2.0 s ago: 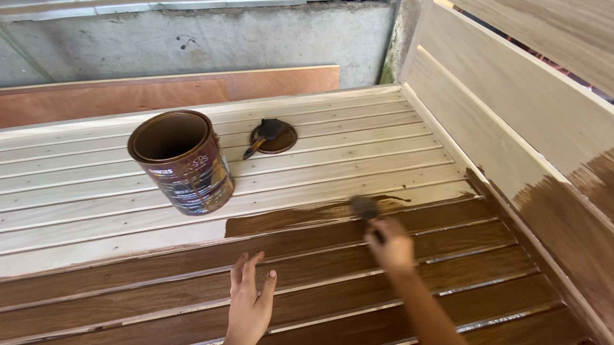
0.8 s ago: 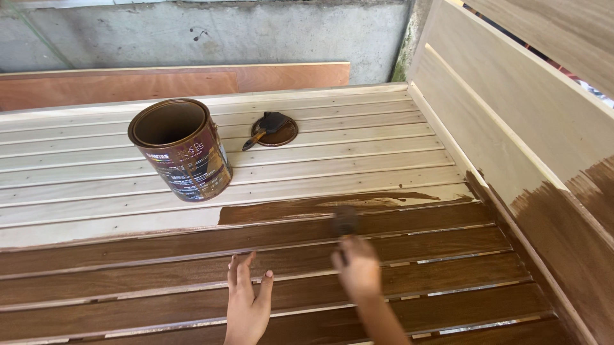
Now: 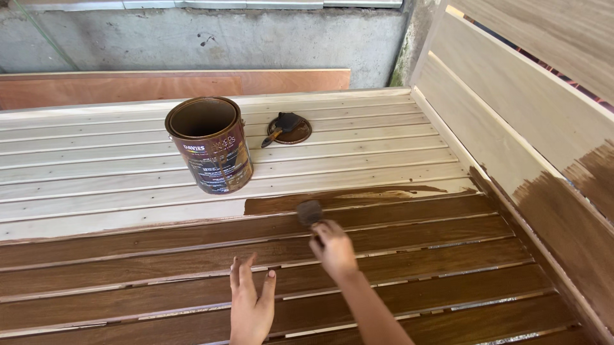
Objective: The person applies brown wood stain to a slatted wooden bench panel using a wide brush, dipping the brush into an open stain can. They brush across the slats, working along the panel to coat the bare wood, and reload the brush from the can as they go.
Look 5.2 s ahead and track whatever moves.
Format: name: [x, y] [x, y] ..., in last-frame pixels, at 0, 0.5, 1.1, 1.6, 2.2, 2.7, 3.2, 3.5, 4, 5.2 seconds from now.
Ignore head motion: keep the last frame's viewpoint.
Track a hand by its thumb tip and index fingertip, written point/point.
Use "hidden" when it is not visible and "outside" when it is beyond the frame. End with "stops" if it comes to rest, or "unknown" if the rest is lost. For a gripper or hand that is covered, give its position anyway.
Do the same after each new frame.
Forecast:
wide paintbrush with yellow and black handle: [314, 223] [435, 203] [463, 198] [435, 193] [470, 210] [479, 206] [480, 199] [468, 199] [475, 202] [486, 185]
left hand: [271, 272]/[253, 254] [302, 265]/[284, 248] [362, 243]/[342, 224] [387, 241]/[366, 222] [382, 244]/[363, 224] [393, 243]/[373, 221] [389, 243]/[370, 222] [393, 247]/[372, 229] stops
right hand: [313, 239]/[315, 228] [426, 209]/[434, 206] [463, 206]/[466, 204] [435, 204]/[438, 196] [471, 220]/[473, 217] [478, 213]/[480, 208] [478, 206]/[479, 205] [469, 207]/[473, 204] [477, 211]/[480, 206] [491, 178]/[493, 180]

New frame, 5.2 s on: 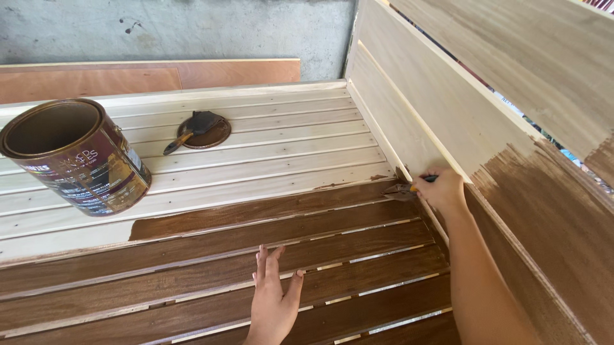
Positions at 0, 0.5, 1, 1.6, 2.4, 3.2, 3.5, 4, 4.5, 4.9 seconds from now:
wide paintbrush with yellow and black handle: [410, 188] [400, 182] [395, 170] [366, 175] [131, 203] [216, 198] [290, 192] [240, 219] [49, 261] [253, 221]
left hand: [299, 271]/[280, 247] [295, 273]/[276, 248] [278, 273]/[259, 249] [261, 278]/[241, 256] outside/[35, 323] [51, 334]/[39, 308] [79, 325]/[65, 299] [64, 340]/[45, 315] outside outside
right hand: [414, 181]/[417, 182] [404, 178]/[407, 177] [393, 161]/[396, 161] [363, 167]/[371, 161] [123, 208]/[140, 205] [220, 188]/[227, 188] [295, 181]/[301, 184] [230, 222]/[242, 219] [51, 279]/[55, 267] [248, 227]/[259, 224]

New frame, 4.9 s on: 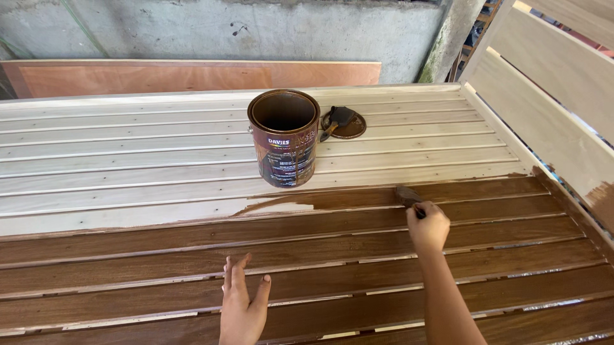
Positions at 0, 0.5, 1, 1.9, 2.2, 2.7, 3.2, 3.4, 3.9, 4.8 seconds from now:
wide paintbrush with yellow and black handle: [413, 202] [286, 232] [423, 197] [190, 221] [290, 209] [374, 198] [314, 222] [235, 230] [247, 221] [288, 218]
left hand: [267, 277]/[247, 257] [279, 273]/[258, 252] [272, 278]/[251, 257] [154, 312]/[127, 295] [197, 292]/[177, 273] [222, 284]/[201, 264] [183, 291]/[169, 266] [153, 294]/[142, 266] [110, 287]/[98, 266] [122, 282]/[110, 261]
right hand: [410, 207]/[417, 205] [298, 237]/[299, 232] [419, 190]/[429, 188] [194, 221]/[205, 216] [297, 205]/[305, 203] [388, 202]/[391, 206] [308, 234]/[314, 233] [229, 251]/[239, 247] [246, 236]/[256, 239] [284, 229]/[294, 227]

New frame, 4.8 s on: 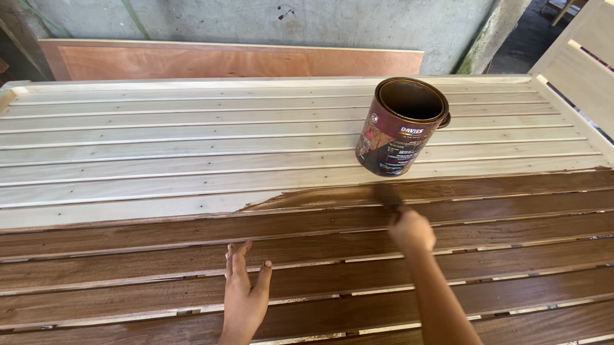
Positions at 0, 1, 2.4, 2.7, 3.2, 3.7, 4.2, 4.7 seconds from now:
wide paintbrush with yellow and black handle: [393, 204] [370, 201] [282, 181] [381, 179] [297, 190] [423, 184] [448, 203] [386, 201]
left hand: [269, 261]/[249, 241] [264, 263]/[242, 243] [255, 258]/[235, 239] [291, 249]/[270, 229] [294, 251]/[271, 231] [328, 240]/[306, 220] [328, 253]/[307, 231] [314, 253]/[293, 232]
right hand: [393, 214]/[397, 213] [363, 210]/[369, 210] [287, 174]/[295, 169] [387, 177]/[402, 167] [299, 193]/[314, 190] [427, 186]/[439, 182] [448, 218]/[456, 224] [395, 200]/[403, 200]

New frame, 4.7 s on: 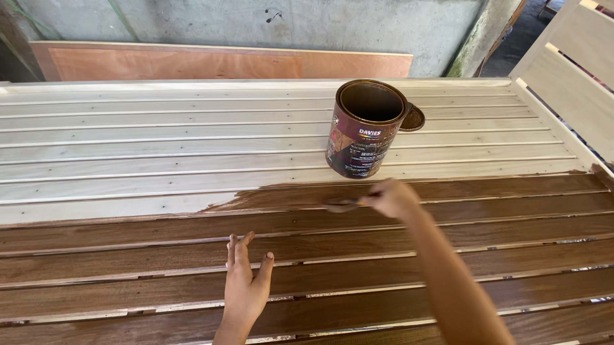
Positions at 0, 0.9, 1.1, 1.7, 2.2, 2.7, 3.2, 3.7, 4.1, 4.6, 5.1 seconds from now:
wide paintbrush with yellow and black handle: [353, 203] [398, 212] [439, 208] [298, 218] [356, 210] [191, 229] [355, 207] [526, 206] [460, 207] [324, 241] [339, 282]
left hand: [270, 255]/[251, 234] [280, 253]/[260, 232] [269, 257]/[251, 236] [249, 257]/[230, 236] [220, 268]/[201, 249] [191, 286]/[170, 265] [285, 267]/[264, 245] [372, 260]/[352, 237] [367, 267]/[346, 244] [293, 285]/[273, 260] [302, 295]/[281, 270]
right hand: [361, 202]/[371, 203] [402, 221]/[411, 224] [439, 216]/[449, 223] [304, 228]/[316, 230] [355, 223]/[362, 235] [195, 240]/[207, 243] [358, 217]/[363, 212] [531, 215]/[535, 222] [459, 217]/[462, 223] [324, 251]/[335, 249] [345, 312]/[348, 313]

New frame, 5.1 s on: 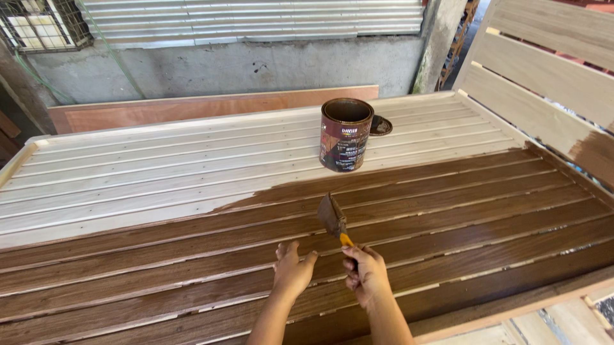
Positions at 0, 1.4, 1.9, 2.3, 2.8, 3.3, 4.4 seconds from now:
wide paintbrush with yellow and black handle: [340, 229] [384, 162] [389, 167] [390, 170] [380, 157] [264, 154] hidden
open maroon can of wood stain: [345, 135] [344, 134] [342, 136] [342, 136] [318, 132] [219, 150] [76, 187]
left hand: [315, 253]/[295, 242] [340, 127]/[329, 131] [337, 124]/[324, 135] [338, 127]/[320, 139] [309, 137]/[295, 142] [207, 154]/[205, 160] [50, 198]/[41, 189]
right hand: [347, 248]/[350, 251] [388, 175]/[385, 179] [396, 179]/[390, 182] [397, 183]/[391, 187] [387, 171]/[381, 175] [276, 173]/[271, 172] [87, 188]/[88, 185]

